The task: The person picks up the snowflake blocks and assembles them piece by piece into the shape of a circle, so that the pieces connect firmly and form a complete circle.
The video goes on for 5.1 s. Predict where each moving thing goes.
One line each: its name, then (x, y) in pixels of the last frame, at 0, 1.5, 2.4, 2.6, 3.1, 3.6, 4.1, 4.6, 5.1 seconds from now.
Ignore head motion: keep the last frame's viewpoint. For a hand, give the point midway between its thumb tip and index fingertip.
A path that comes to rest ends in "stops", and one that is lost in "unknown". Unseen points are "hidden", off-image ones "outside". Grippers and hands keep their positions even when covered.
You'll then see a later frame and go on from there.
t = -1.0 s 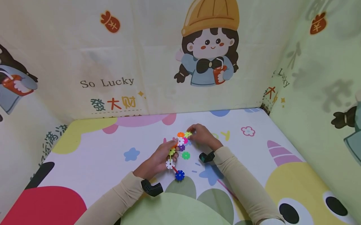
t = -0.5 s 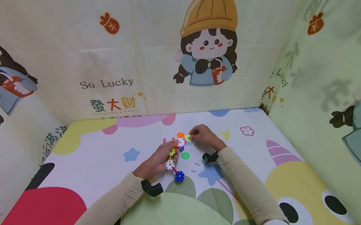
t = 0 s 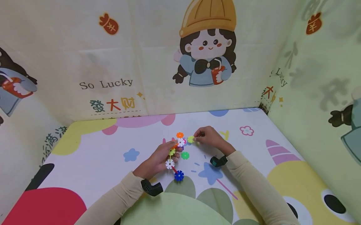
yellow snowflake block: (191, 139) (186, 143) (185, 143) (185, 144) (184, 143) (183, 144) (184, 144) (186, 143) (182, 143)
right hand: (194, 140) (189, 146) (187, 146) (187, 146) (186, 147) (185, 146) (186, 148) stops

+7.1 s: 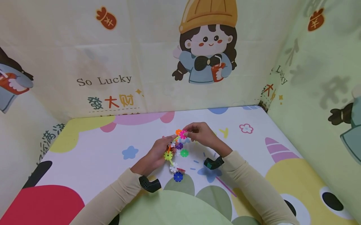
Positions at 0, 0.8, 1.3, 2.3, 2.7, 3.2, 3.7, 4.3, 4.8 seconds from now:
multicolored snowflake block chain: (168, 156) (169, 156) (169, 157) (168, 158) (166, 159) (168, 161) (166, 163) stops
yellow snowflake block: (175, 140) (176, 140) (175, 141) (167, 139) (166, 140) (168, 142) stops
pink snowflake block: (183, 134) (181, 134) (180, 136) (171, 133) (170, 134) (172, 138) (175, 140) stops
green snowflake block: (184, 153) (184, 153) (184, 153) (184, 153) (185, 151) (185, 146) (182, 139) (181, 137) (180, 137)
right hand: (184, 133) (181, 134) (180, 135) (183, 151) (184, 154) (186, 147) (184, 139) stops

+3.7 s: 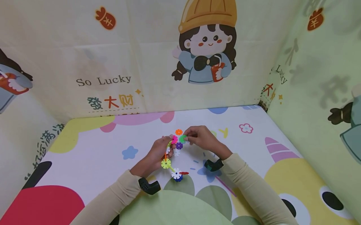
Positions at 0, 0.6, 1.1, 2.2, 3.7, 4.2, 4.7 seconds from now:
yellow snowflake block: (170, 144) (170, 143) (170, 144) (168, 146) (165, 152) stops
pink snowflake block: (174, 140) (174, 140) (175, 140) (172, 142) (167, 145) (169, 146) (170, 147)
purple snowflake block: (179, 146) (179, 146) (179, 146) (179, 146) (181, 142) (180, 136) (180, 137)

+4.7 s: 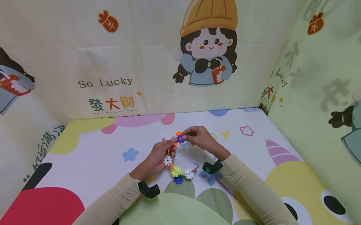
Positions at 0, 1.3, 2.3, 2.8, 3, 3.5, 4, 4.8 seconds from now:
yellow snowflake block: (168, 154) (168, 156) (164, 157) (164, 159) (165, 160) stops
pink snowflake block: (170, 149) (170, 151) (166, 151) (164, 152) (165, 153) stops
purple snowflake block: (180, 139) (179, 141) (172, 139) (171, 140) (170, 141) (172, 144) stops
white snowflake block: (178, 154) hidden (176, 155) (178, 153) (181, 150) (181, 141) stops
right hand: (182, 138) (179, 139) (174, 155) (178, 156) (179, 151) (180, 143) stops

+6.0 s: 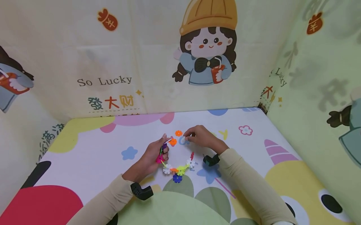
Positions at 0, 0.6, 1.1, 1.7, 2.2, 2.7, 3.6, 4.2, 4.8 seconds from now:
orange snowflake block: (179, 133) (178, 133) (179, 133) (182, 136) (181, 137) (177, 140) (175, 140) (170, 140) (167, 141)
left hand: (167, 138) (173, 144) (172, 145) (171, 143) (171, 144) (171, 144) (171, 144) (167, 144) (165, 141)
right hand: (184, 139) (179, 131) (178, 134) (182, 135) (181, 136) (176, 138) (175, 138) (179, 136) (173, 141)

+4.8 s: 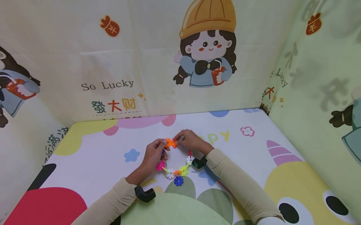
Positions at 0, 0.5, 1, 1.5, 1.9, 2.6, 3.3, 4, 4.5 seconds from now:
multicolored snowflake block chain: (175, 174) (175, 174) (175, 174) (176, 175) (177, 175) (178, 176) (181, 172) (179, 166) (177, 162)
yellow snowflake block: (165, 170) (165, 170) (165, 170) (166, 171) (167, 172) (168, 172) (174, 171) (175, 166) (172, 163)
pink snowflake block: (161, 166) (161, 166) (160, 167) (161, 167) (162, 168) (163, 169) (168, 168) (169, 166) (166, 162)
orange snowflake block: (169, 142) (167, 142) (167, 143) (166, 144) (168, 144) (169, 144) (172, 143) (162, 142) (159, 140)
orange snowflake block: (174, 144) (174, 143) (176, 142) (176, 139) (176, 141) (175, 143) (177, 140) (166, 137) (161, 135)
left hand: (166, 143) (165, 142) (164, 143) (163, 143) (165, 143) (166, 144) (170, 141) (163, 137) (159, 133)
right hand: (174, 143) (174, 145) (176, 143) (179, 140) (179, 142) (178, 144) (178, 142) (188, 140) (184, 173)

